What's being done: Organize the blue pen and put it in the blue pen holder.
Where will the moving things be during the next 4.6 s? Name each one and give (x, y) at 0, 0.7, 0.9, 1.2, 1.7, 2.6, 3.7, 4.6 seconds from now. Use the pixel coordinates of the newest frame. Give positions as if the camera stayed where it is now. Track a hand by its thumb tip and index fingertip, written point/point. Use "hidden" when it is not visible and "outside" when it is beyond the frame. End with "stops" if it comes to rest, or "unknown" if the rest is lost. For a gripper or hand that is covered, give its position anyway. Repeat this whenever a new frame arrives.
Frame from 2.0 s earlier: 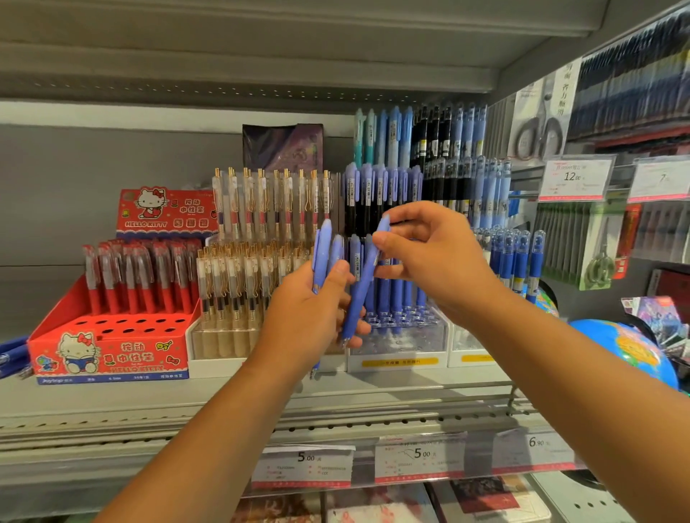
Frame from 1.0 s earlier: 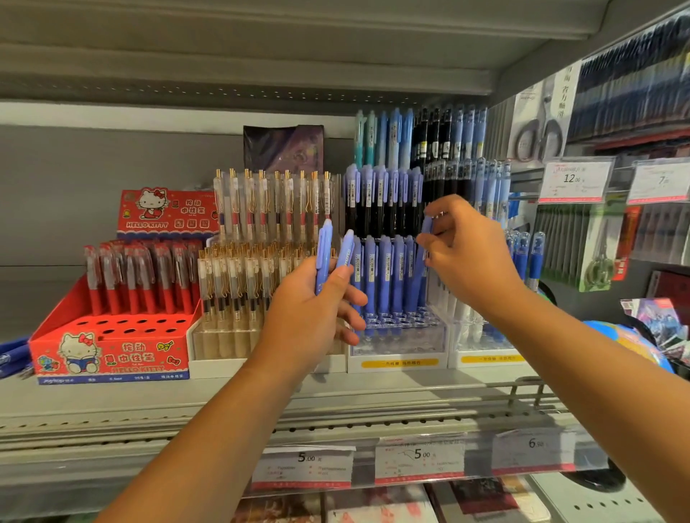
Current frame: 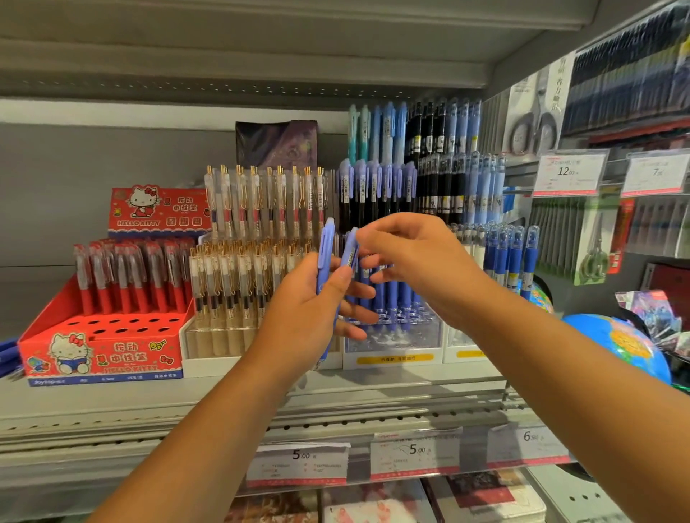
blue pen: (340, 286) (406, 263) (422, 247) (422, 259) (420, 275) hidden hidden hidden
blue pen: (322, 283) (329, 285) (328, 286) (343, 294) (359, 299) (363, 301) (349, 281) hidden
left hand: (346, 265)/(359, 265) (357, 272)/(357, 290) (332, 266)/(341, 294) (340, 272)/(355, 291) (360, 283)/(359, 257) (370, 287)/(358, 260) (372, 342)/(356, 312) (164, 333)/(168, 307)
right hand: (357, 232)/(355, 240) (417, 215)/(417, 202) (430, 197)/(431, 184) (426, 217)/(426, 202) (427, 250)/(425, 218) (353, 250)/(359, 232) (347, 259)/(345, 234) (247, 319)/(241, 285)

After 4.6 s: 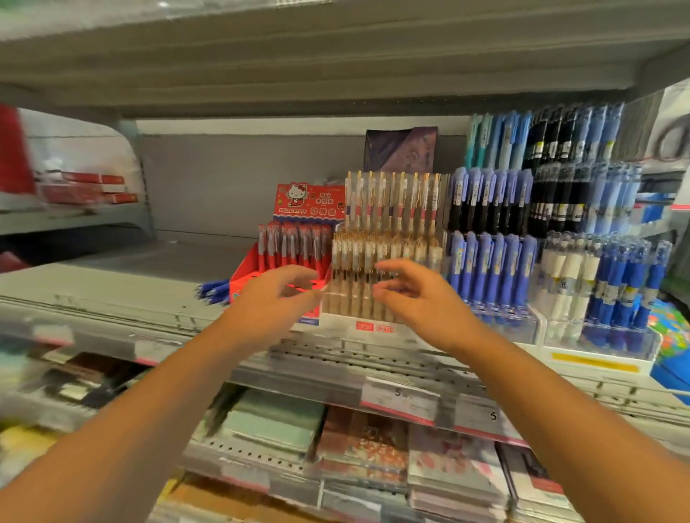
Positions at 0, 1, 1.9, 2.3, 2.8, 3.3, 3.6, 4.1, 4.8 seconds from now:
bunch of blue pens: (216, 291) (216, 291) (205, 285) (205, 290) (196, 290) (196, 280) (157, 223) (165, 244) (381, 294)
blue pen: hidden hidden hidden hidden (233, 269) (225, 248) (205, 229) (219, 259) (492, 322)
left hand: (322, 288)/(323, 272) (188, 267)/(184, 266) (206, 276)/(196, 276) (217, 274)/(204, 284) (218, 288)/(204, 287) (207, 282)/(221, 284) (173, 231)/(182, 228) (173, 249)/(183, 235) (405, 299)/(429, 278)
right hand: (375, 288)/(371, 264) (205, 252)/(215, 254) (225, 277)/(227, 282) (227, 283)/(236, 280) (231, 270)/(239, 265) (225, 245)/(224, 234) (208, 222)/(200, 224) (226, 239)/(220, 237) (503, 294)/(486, 287)

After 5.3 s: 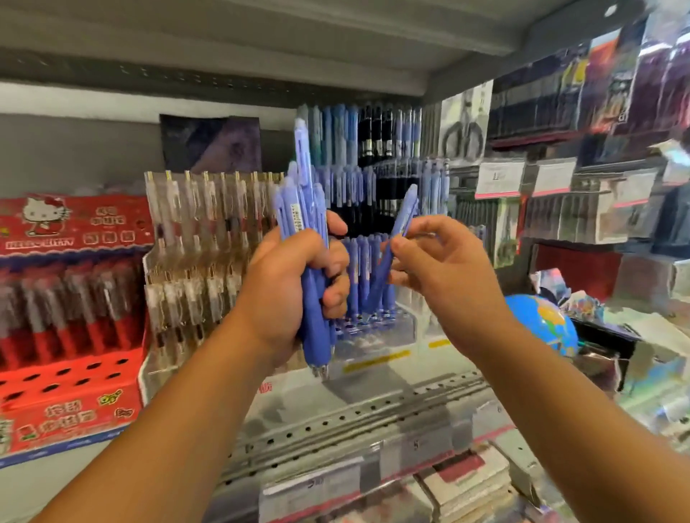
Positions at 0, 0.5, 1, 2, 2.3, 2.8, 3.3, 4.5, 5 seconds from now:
bunch of blue pens: (308, 264) (315, 286) (318, 302) (328, 305) (328, 313) (312, 301) (317, 304) (334, 309) (329, 307)
blue pen: (391, 250) (361, 253) (350, 286) hidden hidden hidden hidden hidden hidden
blue pen: hidden hidden hidden (344, 301) (346, 306) (384, 264) (375, 280) hidden hidden
left hand: (330, 263)/(344, 237) (336, 286)/(345, 261) (339, 297)/(347, 272) (345, 289)/(354, 266) (343, 279)/(350, 260) (327, 276)/(321, 264) (329, 270)/(323, 250) (357, 275)/(358, 255) (349, 275)/(342, 254)
right hand: (394, 238)/(404, 233) (357, 242)/(371, 195) (342, 280)/(345, 237) (349, 278)/(345, 262) (355, 278)/(352, 266) (409, 226)/(416, 210) (377, 243)/(386, 223) (353, 277)/(347, 276) (361, 266)/(355, 271)

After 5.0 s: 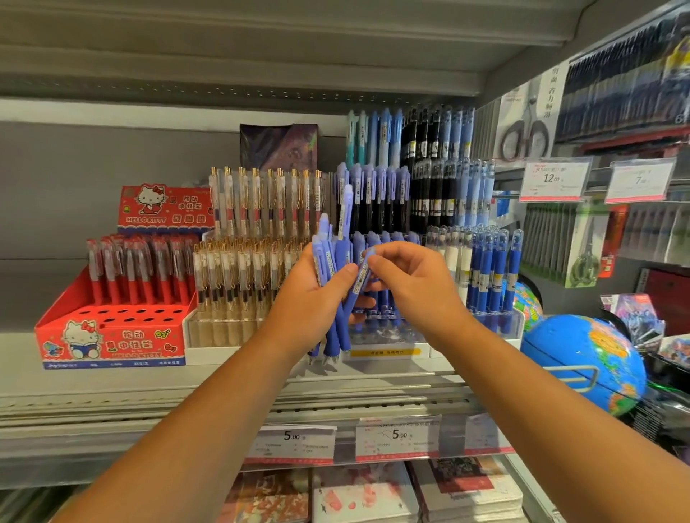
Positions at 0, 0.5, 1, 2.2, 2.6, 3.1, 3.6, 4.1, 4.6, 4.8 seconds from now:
bunch of blue pens: (332, 289) (323, 276) (328, 281) (334, 293) (329, 291) (330, 291) (331, 288) (337, 288) (340, 291) (341, 294)
blue pen: (353, 297) (399, 264) (390, 274) hidden hidden hidden hidden hidden hidden hidden
blue pen: hidden hidden hidden (369, 265) (390, 268) (413, 257) (405, 275) (412, 274) hidden hidden
left hand: (353, 263)/(351, 243) (340, 259)/(327, 240) (347, 256)/(348, 260) (372, 281)/(367, 256) (362, 266)/(359, 261) (339, 283)/(348, 281) (351, 266)/(356, 253) (356, 273)/(355, 250) (369, 276)/(366, 247) (370, 278)/(366, 251)
right hand: (370, 257)/(363, 260) (430, 225)/(419, 215) (399, 241)/(394, 228) (380, 238)/(386, 236) (414, 238)/(422, 218) (427, 231)/(423, 205) (417, 256)/(407, 231) (408, 258)/(408, 226) (371, 261)/(368, 251) (376, 262)/(377, 246)

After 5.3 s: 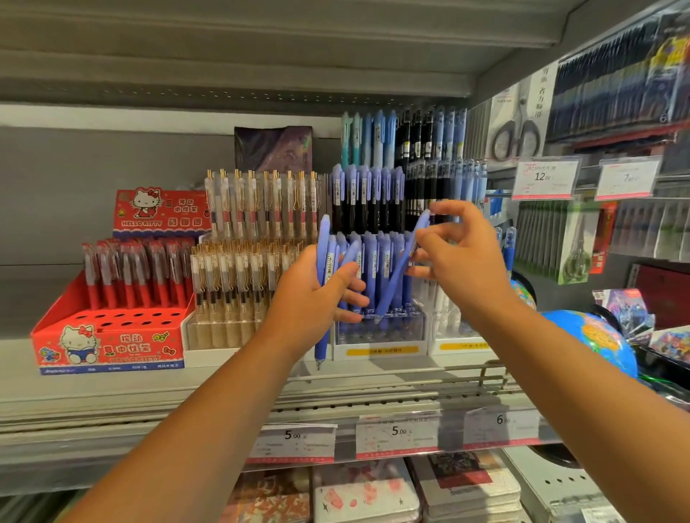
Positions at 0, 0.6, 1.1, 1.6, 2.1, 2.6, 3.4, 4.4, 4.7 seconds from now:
bunch of blue pens: (329, 289) (331, 289) (331, 288) (330, 285) (331, 283) (306, 270) (308, 272) hidden hidden
blue pen: (402, 265) (416, 265) (411, 275) (410, 281) hidden hidden hidden hidden hidden
blue pen: hidden hidden hidden (338, 295) (337, 293) (360, 258) (342, 280) hidden hidden
blue pen: hidden hidden hidden hidden hidden hidden hidden (345, 290) (392, 281)
blue pen: hidden hidden hidden hidden hidden hidden hidden (324, 269) (310, 268)
left hand: (349, 264)/(348, 255) (350, 260)/(355, 270) (346, 258)/(356, 264) (343, 249)/(353, 254) (341, 246)/(354, 242) (317, 243)/(320, 243) (318, 240)/(326, 237) (345, 250)/(359, 251) (312, 246)/(323, 271)
right hand: (420, 228)/(428, 207) (423, 232)/(425, 220) (419, 249)/(420, 239) (392, 242)/(387, 230) (336, 283)/(347, 231) (359, 242)/(372, 192) (346, 281)/(335, 238) (364, 245)/(355, 243) (379, 228)/(376, 221)

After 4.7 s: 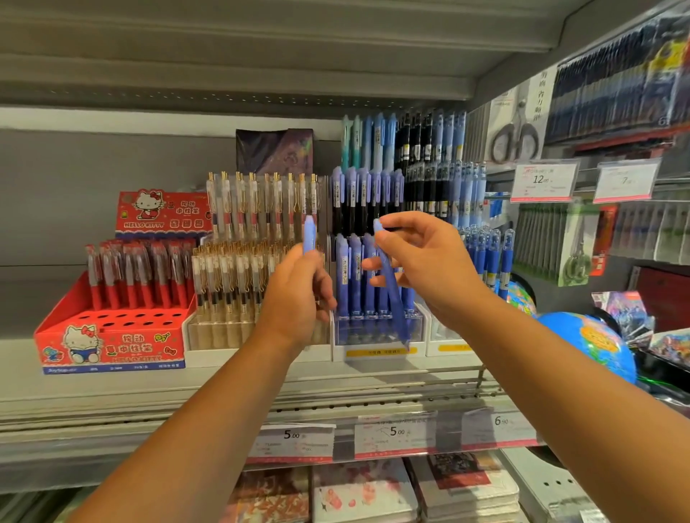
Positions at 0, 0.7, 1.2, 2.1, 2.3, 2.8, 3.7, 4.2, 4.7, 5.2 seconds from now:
blue pen: (391, 283) (367, 267) (357, 281) hidden hidden hidden hidden hidden hidden hidden
blue pen: (309, 270) (333, 274) (341, 276) (375, 281) (391, 270) (378, 278) (373, 275) (373, 275) hidden hidden
left hand: (312, 248)/(323, 272) (342, 255)/(340, 260) (353, 264)/(347, 249) (351, 264)/(351, 250) (370, 282)/(362, 232) (365, 299)/(361, 228) (372, 305)/(356, 227) (376, 306)/(355, 225) (264, 250)/(236, 226) (202, 240)/(195, 221)
right hand: (378, 230)/(376, 223) (370, 223)/(376, 215) (352, 255)/(360, 243) (380, 243)/(384, 222) (400, 233)/(406, 210) (382, 245)/(382, 223) (373, 271)/(394, 216) (367, 284)/(387, 234) (311, 279)/(313, 228) (291, 275)/(299, 250)

